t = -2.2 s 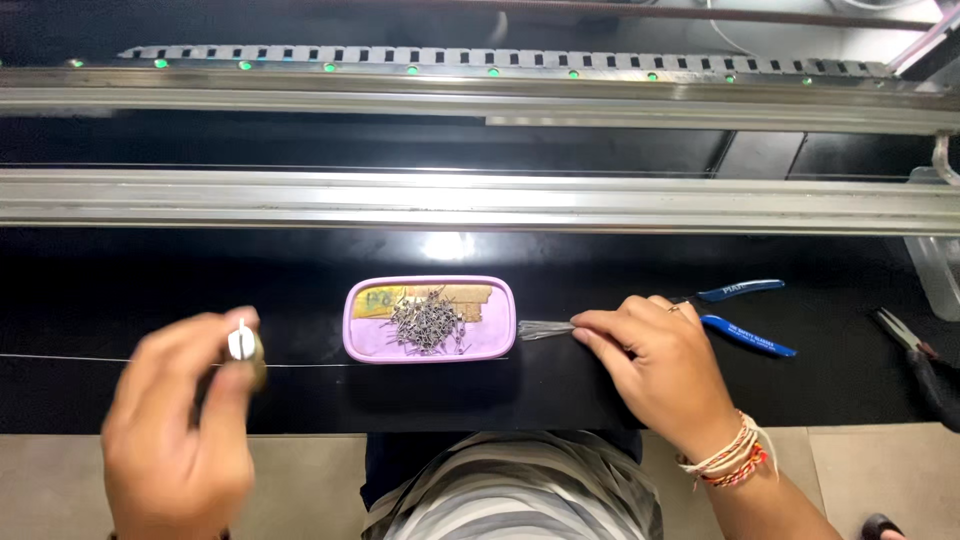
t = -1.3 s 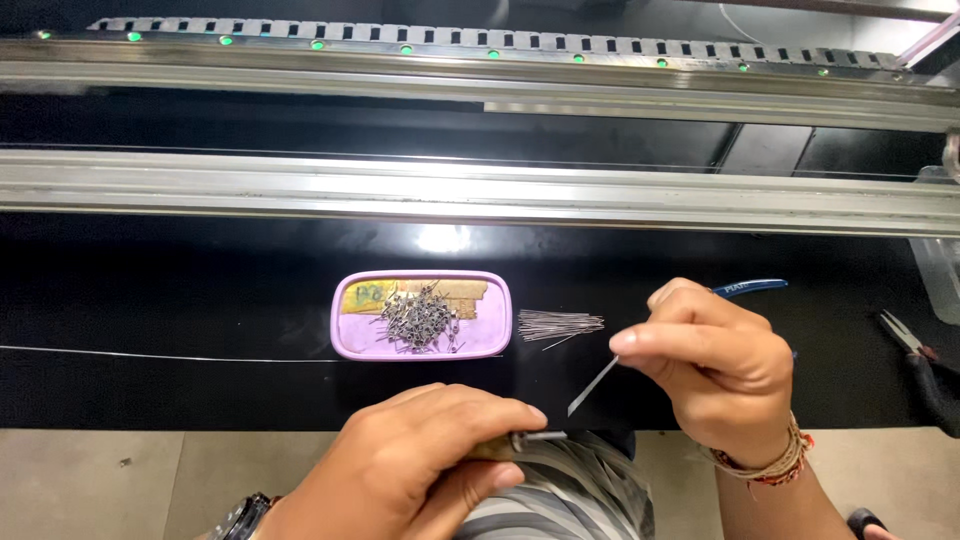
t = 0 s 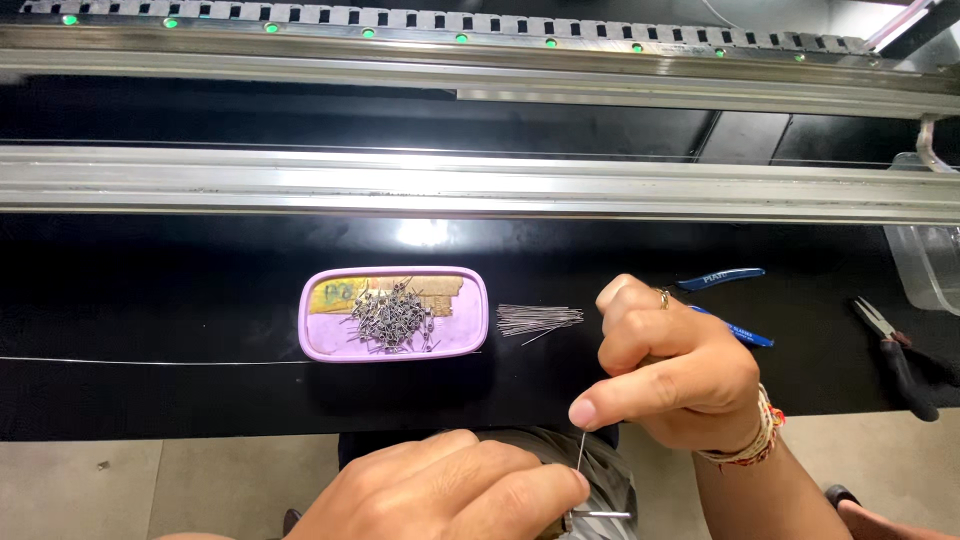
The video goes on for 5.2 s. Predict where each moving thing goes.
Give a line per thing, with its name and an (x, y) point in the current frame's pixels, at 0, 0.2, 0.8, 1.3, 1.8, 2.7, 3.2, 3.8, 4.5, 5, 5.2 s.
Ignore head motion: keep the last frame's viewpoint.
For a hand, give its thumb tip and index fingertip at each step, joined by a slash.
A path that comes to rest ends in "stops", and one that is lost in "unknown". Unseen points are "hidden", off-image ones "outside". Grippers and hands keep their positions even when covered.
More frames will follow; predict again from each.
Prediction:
wooden-handled tool with thin metal rod: (558, 523) (560, 508) (551, 477) (521, 478) (504, 452) hidden hidden (349, 336) (467, 419) (518, 449) (523, 456)
yellowish wire-winding tool with metal collar: hidden (633, 379) (634, 461) (592, 471) (581, 451) (573, 415) (574, 408) (608, 329) (622, 332) (637, 336) (629, 362)
short thin metal wire: (581, 453) (568, 437) (546, 411) (554, 413) (524, 414) hidden hidden hidden hidden hidden hidden
short thin metal wire: hidden hidden hidden hidden hidden hidden hidden hidden (558, 338) (561, 412) (558, 411)
left hand: (539, 505)/(563, 502) (538, 484)/(557, 467) (551, 484)/(540, 439) (535, 488)/(531, 437) (519, 428)/(529, 431) (526, 394)/(515, 387) (513, 400)/(509, 385) (348, 343)/(405, 308) (499, 444)/(501, 364) (537, 474)/(550, 413) (540, 471)/(555, 428)
right hand: (622, 389)/(581, 420) (619, 414)/(625, 365) (633, 472)/(633, 453) (608, 514)/(597, 462) (611, 458)/(599, 486) (596, 425)/(564, 386) (605, 423)/(558, 401) (572, 328)/(566, 301) (590, 314)/(584, 307) (587, 359)/(561, 373) (588, 362)/(559, 384)

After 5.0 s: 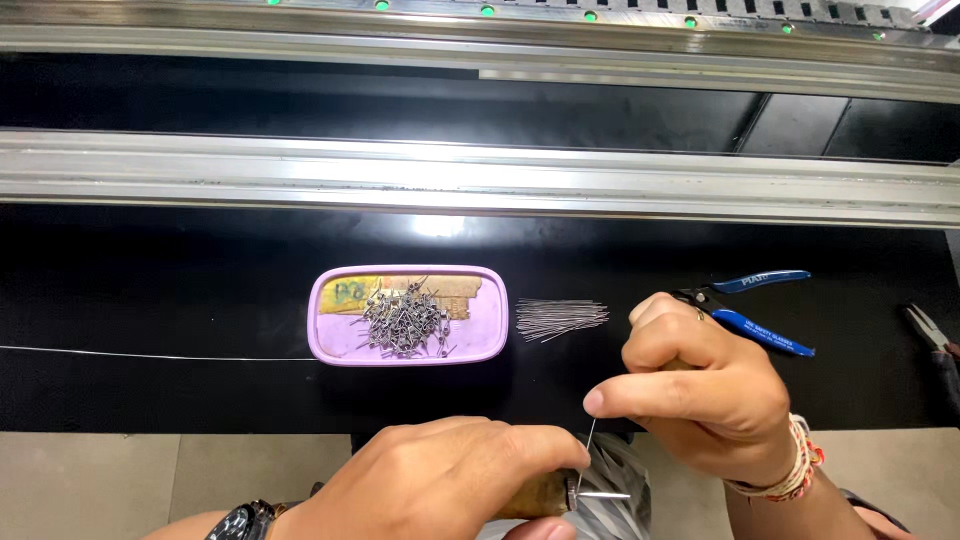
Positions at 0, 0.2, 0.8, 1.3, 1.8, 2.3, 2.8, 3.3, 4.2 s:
wooden-handled tool with thin metal rod: (540, 494) (546, 502) (548, 479) (522, 474) (521, 443) (524, 433) (528, 423) (532, 413) (431, 418)
yellowish wire-winding tool with metal collar: (678, 364) (668, 393) (643, 466) (603, 466) (597, 449) (600, 437) (599, 429) (592, 406) (650, 344)
short thin metal wire: (588, 445) (586, 449) (550, 409) (557, 413) (537, 410) (536, 406) (535, 403) (534, 399) hidden
left hand: (564, 528)/(577, 449) (565, 522)/(583, 470) (551, 499)/(549, 441) (545, 493)/(541, 430) (538, 432)/(539, 430) (541, 425)/(540, 407) (545, 419)/(543, 407) (504, 427)/(508, 396) (460, 429)/(461, 355)
right hand: (618, 387)/(588, 401) (621, 393)/(586, 414) (636, 496)/(615, 437) (594, 486)/(597, 419) (645, 512)/(577, 466) (647, 443)/(581, 450) (652, 461)/(582, 444) (602, 432)/(583, 355) (594, 325)/(582, 310)

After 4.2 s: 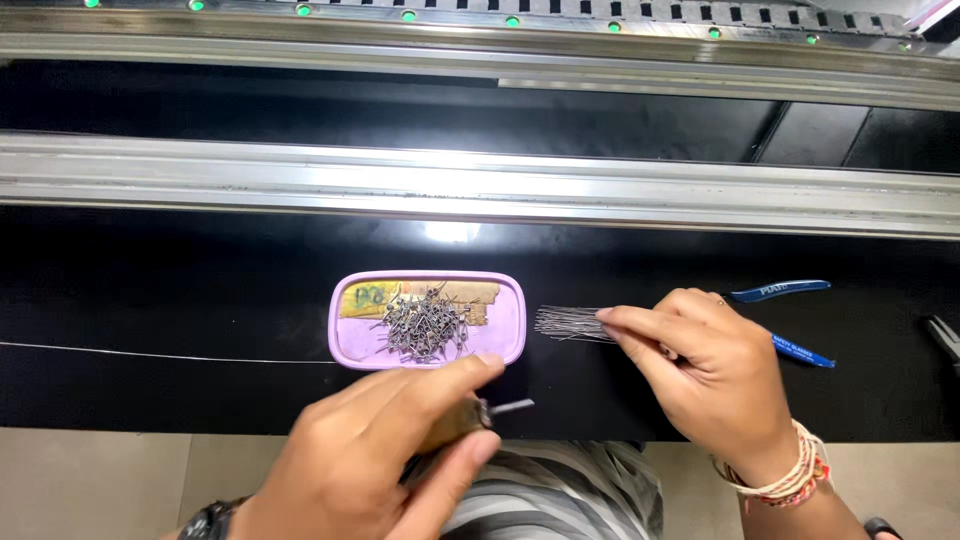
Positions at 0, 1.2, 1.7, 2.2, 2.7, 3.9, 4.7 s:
wooden-handled tool with thin metal rod: (454, 422) (582, 486) (567, 485) (554, 490) hidden (567, 438) (451, 386)
yellowish wire-winding tool with metal collar: (669, 353) (671, 494) (653, 484) (616, 486) (618, 460) (614, 438) (674, 354)
short thin metal wire: hidden (587, 416) (578, 415) (571, 415) (564, 415) (572, 427) hidden
left hand: (483, 433)/(485, 360) (582, 495)/(579, 452) (578, 499)/(572, 444) (573, 509)/(571, 452) (563, 434)/(560, 433) (549, 438)/(542, 426) (447, 384)/(461, 320)
right hand: (612, 332)/(600, 317) (667, 484)/(638, 460) (648, 508)/(648, 452) (599, 522)/(618, 510) (618, 516)/(605, 511) (652, 463)/(607, 406) (625, 327)/(614, 317)

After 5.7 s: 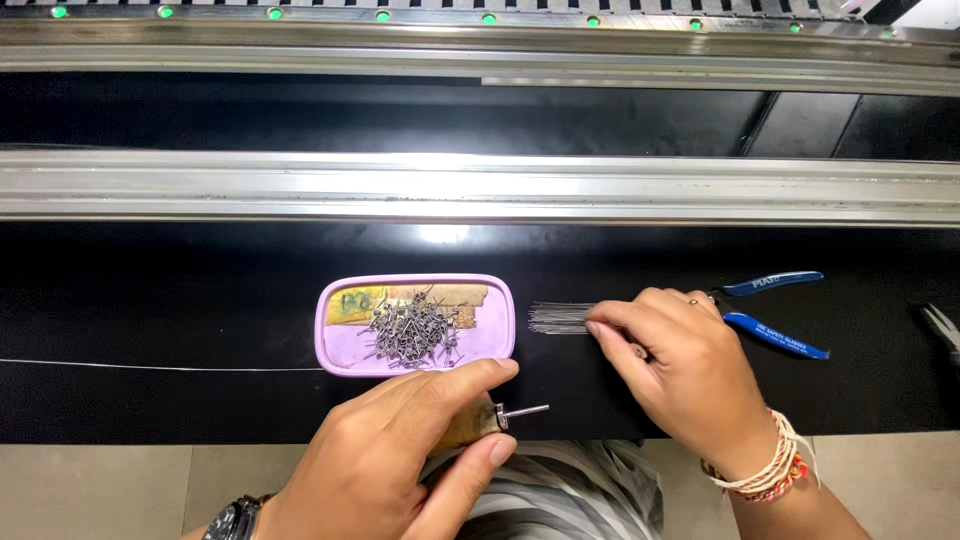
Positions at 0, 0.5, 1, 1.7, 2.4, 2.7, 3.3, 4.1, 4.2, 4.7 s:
wooden-handled tool with thin metal rod: (470, 424) (493, 452) (548, 503) (553, 491) (515, 456) hidden hidden (419, 391) (385, 373) (429, 351)
yellowish wire-winding tool with metal collar: (639, 353) hidden hidden (619, 488) (594, 467) (594, 461) (594, 444) (633, 336) (626, 332) (661, 343)
short thin metal wire: hidden (587, 400) (589, 448) (561, 423) (529, 427) hidden hidden hidden hidden hidden
left hand: (501, 438)/(504, 369) (529, 475)/(531, 389) (571, 520)/(584, 471) (559, 503)/(554, 453) (532, 460)/(538, 444) (541, 434)/(523, 441) (535, 438)/(528, 417) (434, 403)/(456, 384) (399, 390)/(425, 366) (399, 363)/(420, 312)
right hand: (598, 327)/(592, 324) (619, 350)/(612, 336) (631, 393)/(588, 412) (632, 501)/(623, 450) outside/(594, 484) (596, 459)/(578, 455) (638, 459)/(569, 428) (621, 351)/(611, 321) (592, 340)/(587, 294) (605, 319)/(597, 314)

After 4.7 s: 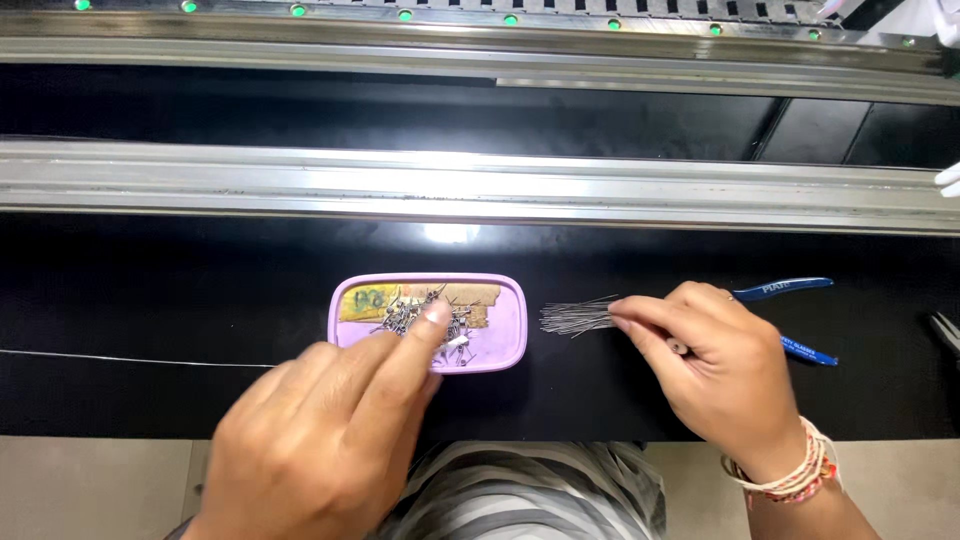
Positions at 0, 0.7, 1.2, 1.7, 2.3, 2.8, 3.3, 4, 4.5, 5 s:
wooden-handled tool with thin metal rod: (450, 347) (566, 505) (570, 485) (554, 487) (534, 448) hidden hidden (426, 371) (444, 406) (547, 486)
yellowish wire-winding tool with metal collar: (678, 345) (676, 413) (675, 481) (624, 483) (594, 447) (594, 432) (595, 426) (646, 332) (678, 348) (679, 394)
short thin metal wire: hidden (612, 438) (576, 413) (578, 421) (554, 405) hidden hidden hidden hidden hidden
left hand: (420, 358)/(442, 308) (583, 521)/(597, 466) (577, 505)/(572, 451) (569, 503)/(569, 453) (555, 436)/(563, 438) (556, 430)/(552, 410) (552, 414)/(550, 401) (445, 393)/(468, 368) (465, 409)/(473, 341) (581, 529)/(595, 436)
right hand: (622, 319)/(613, 315) (635, 414)/(601, 439) (656, 475)/(654, 443) (624, 523)/(634, 437) (600, 492)/(619, 438) (610, 499)/(590, 404) (607, 479)/(591, 390) (622, 342)/(615, 309) (623, 320)/(613, 313) (638, 393)/(623, 420)

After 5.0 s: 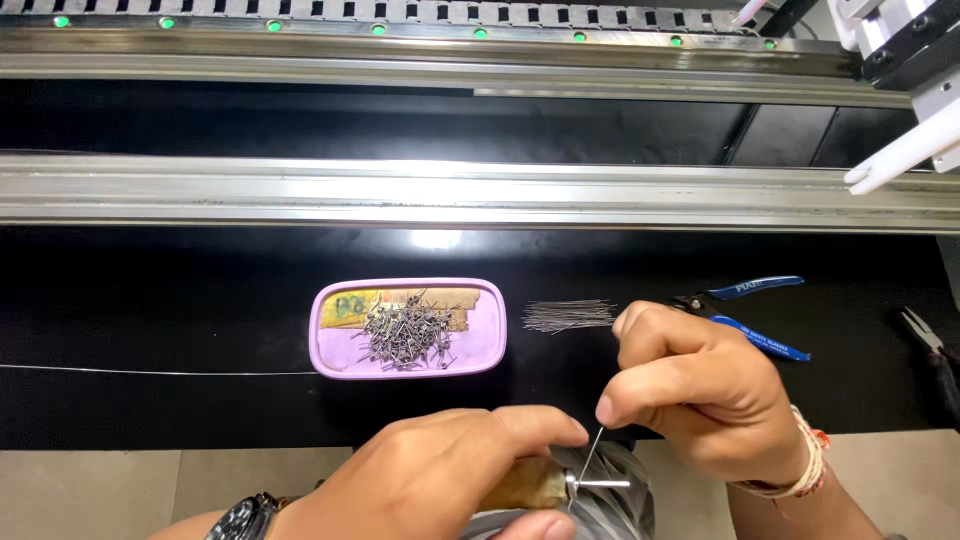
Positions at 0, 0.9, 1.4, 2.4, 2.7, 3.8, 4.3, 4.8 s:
wooden-handled tool with thin metal rod: (528, 484) (566, 498) (541, 498) hidden hidden (357, 373) (482, 473) (545, 521)
yellowish wire-winding tool with metal collar: (655, 390) (661, 500) (608, 491) (590, 456) (598, 456) (622, 336) (698, 380) (680, 424)
short thin metal wire: (588, 461) (567, 427) (567, 442) hidden hidden hidden hidden hidden
short thin metal wire: hidden hidden hidden hidden hidden hidden (589, 394) (591, 462)
left hand: (562, 525)/(574, 433) (568, 501)/(557, 458) (555, 511)/(551, 455) (531, 442)/(530, 426) (541, 441)/(538, 432) (347, 370)/(431, 318) (514, 497)/(526, 404) outside/(587, 484)
right hand: (616, 390)/(601, 417) (636, 484)/(631, 446) (594, 527)/(603, 450) (578, 490)/(573, 457) (651, 476)/(573, 456) (587, 332)/(589, 310) (624, 349)/(620, 339) (619, 423)/(586, 430)

